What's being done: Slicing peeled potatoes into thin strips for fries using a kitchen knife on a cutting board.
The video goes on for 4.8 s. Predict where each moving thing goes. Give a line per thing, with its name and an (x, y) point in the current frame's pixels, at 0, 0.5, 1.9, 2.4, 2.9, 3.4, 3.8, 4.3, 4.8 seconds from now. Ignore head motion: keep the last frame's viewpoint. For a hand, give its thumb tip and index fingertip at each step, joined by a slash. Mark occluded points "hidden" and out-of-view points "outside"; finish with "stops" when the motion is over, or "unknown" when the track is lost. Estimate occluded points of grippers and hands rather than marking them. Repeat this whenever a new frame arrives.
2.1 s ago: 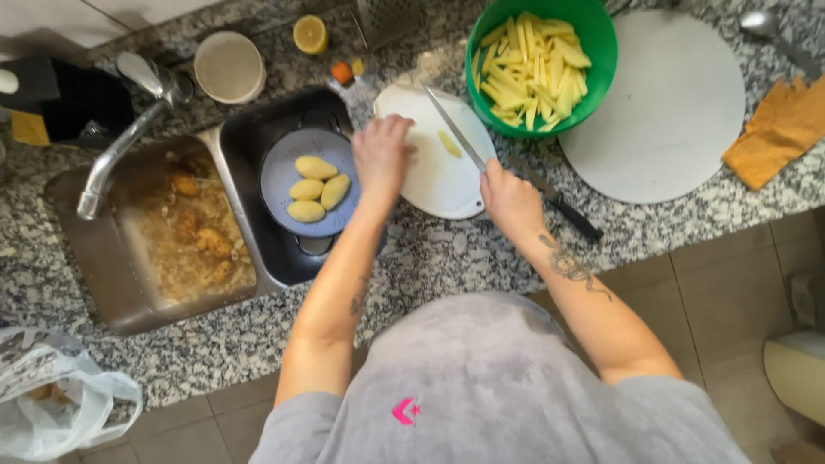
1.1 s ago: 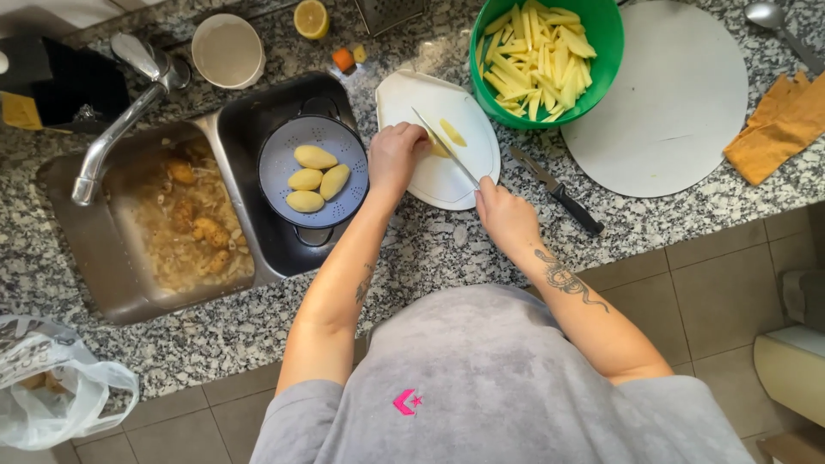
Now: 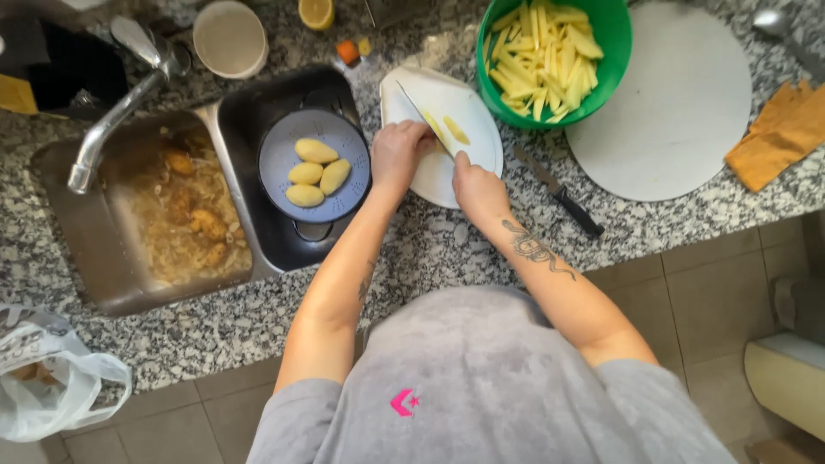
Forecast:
large black-handled kitchen knife: (443, 142) (444, 151) (592, 195) (642, 194) (623, 161) (634, 159) (496, 167) (486, 171) (473, 173)
potato piece cut into strips: (437, 133) (444, 137) (455, 132) hidden hidden hidden hidden hidden hidden
peeled potato: (334, 177) (334, 177) (334, 177) (334, 177) (338, 170) (337, 163) (449, 151) (444, 146) (442, 151)
left hand: (433, 144)/(429, 139) (434, 146)/(428, 140) (451, 137)/(448, 124) (516, 106)/(499, 57) (333, 180)/(326, 161) (343, 179)/(327, 159) (432, 148)/(453, 142) (447, 154)/(446, 137) (449, 155)/(436, 139)
right hand: (457, 171)/(463, 172) (458, 179)/(464, 183) (603, 207)/(592, 214) (643, 223)/(641, 236) (633, 177)/(623, 185) (634, 188)/(628, 195) (504, 203)/(513, 191) (493, 202)/(501, 194) (481, 204)/(488, 197)

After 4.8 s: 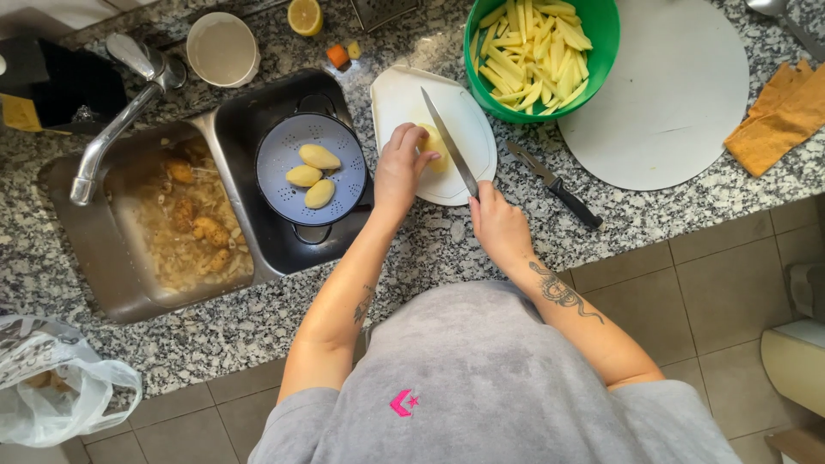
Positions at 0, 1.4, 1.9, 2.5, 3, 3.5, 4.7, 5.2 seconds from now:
large black-handled kitchen knife: (464, 170) (448, 151) (450, 152) (441, 153) (436, 152) (447, 160) (443, 160) (467, 139)
left hand: (439, 153)/(425, 137) (436, 151)/(424, 136) (433, 154)/(423, 135) (434, 153)/(422, 135) (433, 154)/(422, 135) (436, 154)/(427, 135) (433, 157)/(424, 134) (439, 181)/(444, 155)
right hand: (473, 201)/(480, 194) (455, 184)/(465, 185) (456, 176)/(466, 175) (450, 185)/(458, 186) (443, 182)/(452, 178) (453, 181)/(452, 160) (452, 178)/(452, 163) (480, 169)/(480, 152)

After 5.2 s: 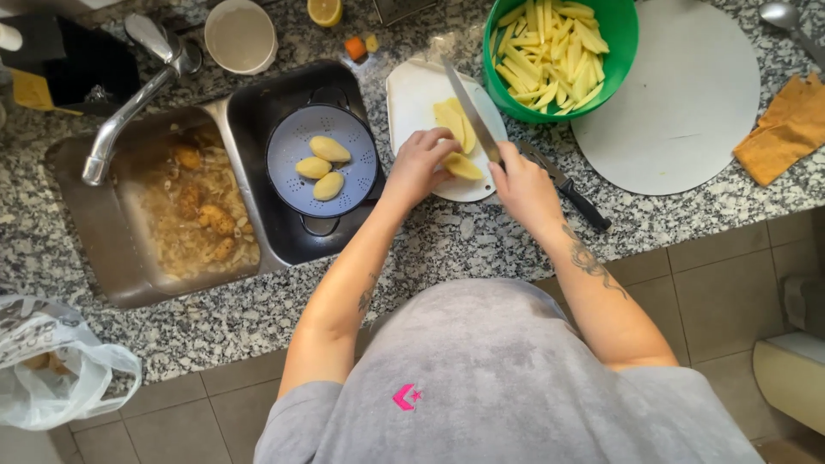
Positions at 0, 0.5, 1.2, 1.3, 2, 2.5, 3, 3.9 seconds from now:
large black-handled kitchen knife: (483, 134) (539, 189) (497, 171) (498, 170) (477, 156) (476, 169) (512, 180) (516, 184)
peeled potato: (455, 142) (452, 132) (454, 128) (456, 127) (458, 118) (459, 120) (459, 110) (461, 109)
left hand: (452, 177)/(458, 150) (440, 163)/(445, 143) (438, 151)/(449, 139) (438, 151)/(450, 138) (443, 151)/(453, 130) (452, 151)/(438, 126) (442, 86)/(448, 79) (397, 138)/(387, 140)
right hand: (496, 165)/(496, 148) (560, 210)/(562, 203) (527, 191)/(523, 183) (526, 192)/(522, 183) (496, 171)/(496, 170) (487, 181)/(492, 186) (524, 204)/(534, 207) (524, 206)/(533, 211)

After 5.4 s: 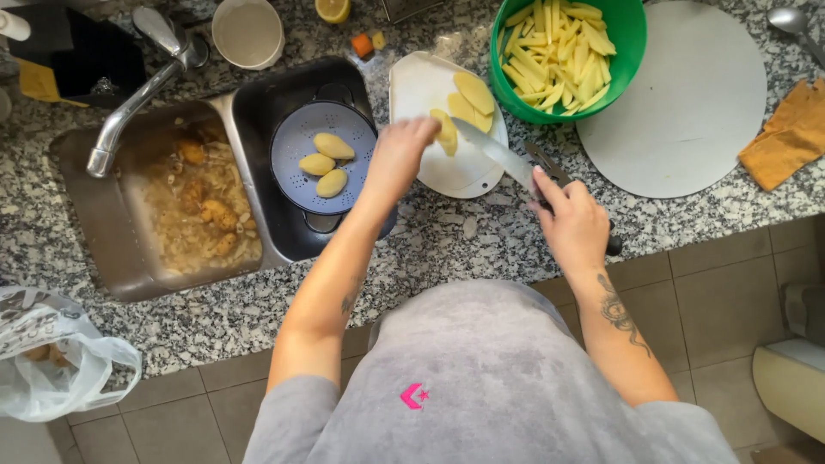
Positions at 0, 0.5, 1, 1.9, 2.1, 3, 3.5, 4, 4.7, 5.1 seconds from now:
large black-handled kitchen knife: (523, 175) (525, 190) (482, 176) (462, 156) (451, 140) (452, 139) (447, 143) (485, 133) (514, 133) (531, 132)
peeled potato: (460, 115) (463, 115) (465, 115) (464, 113) (464, 114) (465, 115) (465, 112) (468, 106) (461, 112) (472, 99)
bunch of potato strips: hidden hidden hidden hidden hidden hidden hidden (454, 126) (495, 113) (510, 108)
left hand: (431, 140)/(438, 131) (441, 143)/(444, 121) (445, 144)/(440, 126) (445, 143)/(438, 123) (445, 143)/(437, 124) (436, 141)/(431, 128) (435, 142)/(429, 128) (440, 144)/(444, 132) (467, 129)/(446, 122) (433, 116)/(436, 123)
right hand: (532, 204)/(538, 174) (533, 222)/(541, 211) (492, 199)/(501, 198) (473, 180)/(479, 183) (462, 161)/(468, 167) (459, 167)/(465, 170) (459, 169)/(464, 167) (495, 163)/(504, 160) (511, 167)/(534, 146) (523, 166)/(555, 137)

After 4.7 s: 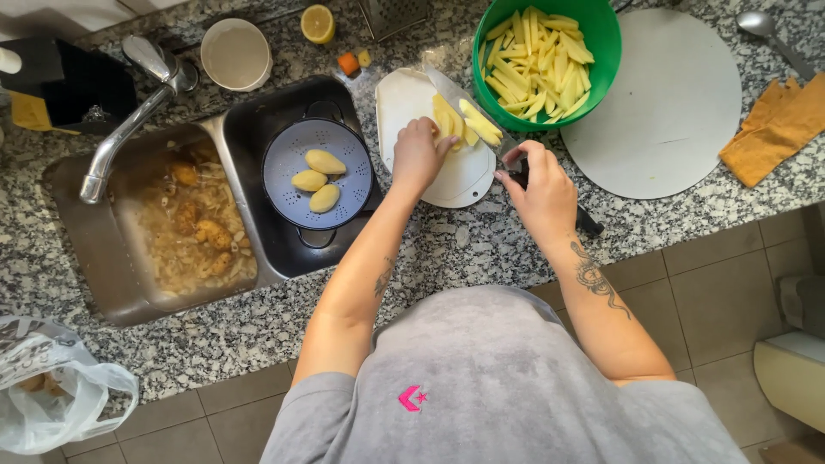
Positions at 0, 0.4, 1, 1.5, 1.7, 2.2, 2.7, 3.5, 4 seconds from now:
large black-handled kitchen knife: (499, 142) (515, 139) (570, 117) (616, 150) (604, 141) (610, 136) (618, 138) (570, 158) (527, 181)
peeled potato: (447, 122) (458, 110) (458, 110) (458, 110) (458, 110) (458, 110) (460, 119) (458, 121) (433, 152)
bunch of potato strips: (480, 122) (494, 117) (537, 51) hidden hidden hidden hidden hidden hidden
left hand: (454, 138)/(434, 133) (421, 127)/(424, 134) (547, 55)/(542, 1) (560, 80)/(559, 77) (602, 136)/(605, 115) (544, 107)/(544, 91) (437, 131)/(456, 107) (423, 137)/(449, 115) (409, 164)/(417, 145)
right hand: (498, 174)/(519, 153) (510, 173)/(539, 144) (560, 153)/(590, 132) (605, 183)/(629, 163) (598, 174)/(621, 149) (599, 180)/(622, 155) (607, 184)/(631, 165) (569, 203)/(589, 182) (534, 216)/(541, 199)

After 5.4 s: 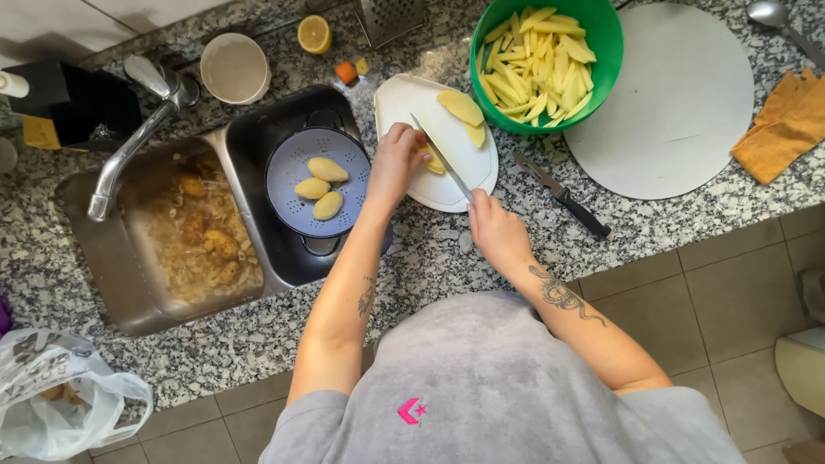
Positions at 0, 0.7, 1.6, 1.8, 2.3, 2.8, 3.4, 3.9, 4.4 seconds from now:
large black-handled kitchen knife: (460, 183) (445, 162) (445, 168) (451, 169) (443, 180) (437, 169) (472, 171) (455, 176) (486, 149)
peeled potato: (434, 159) (429, 157) (426, 159) (426, 162) (428, 161) (430, 151) (429, 154) (423, 149) (467, 103)
left hand: (432, 155)/(423, 143) (428, 156)/(416, 143) (417, 159)/(418, 150) (416, 162)/(420, 152) (422, 160)/(416, 159) (420, 163)/(418, 155) (426, 169)/(405, 132) (437, 167)/(415, 137) (475, 136)/(456, 94)
right hand: (471, 208)/(475, 202) (455, 190)/(464, 192) (452, 194)/(461, 194) (461, 192)/(466, 197) (453, 202)/(460, 206) (446, 199)/(451, 196) (480, 190)/(490, 196) (461, 191)/(467, 204) (489, 171)/(491, 180)

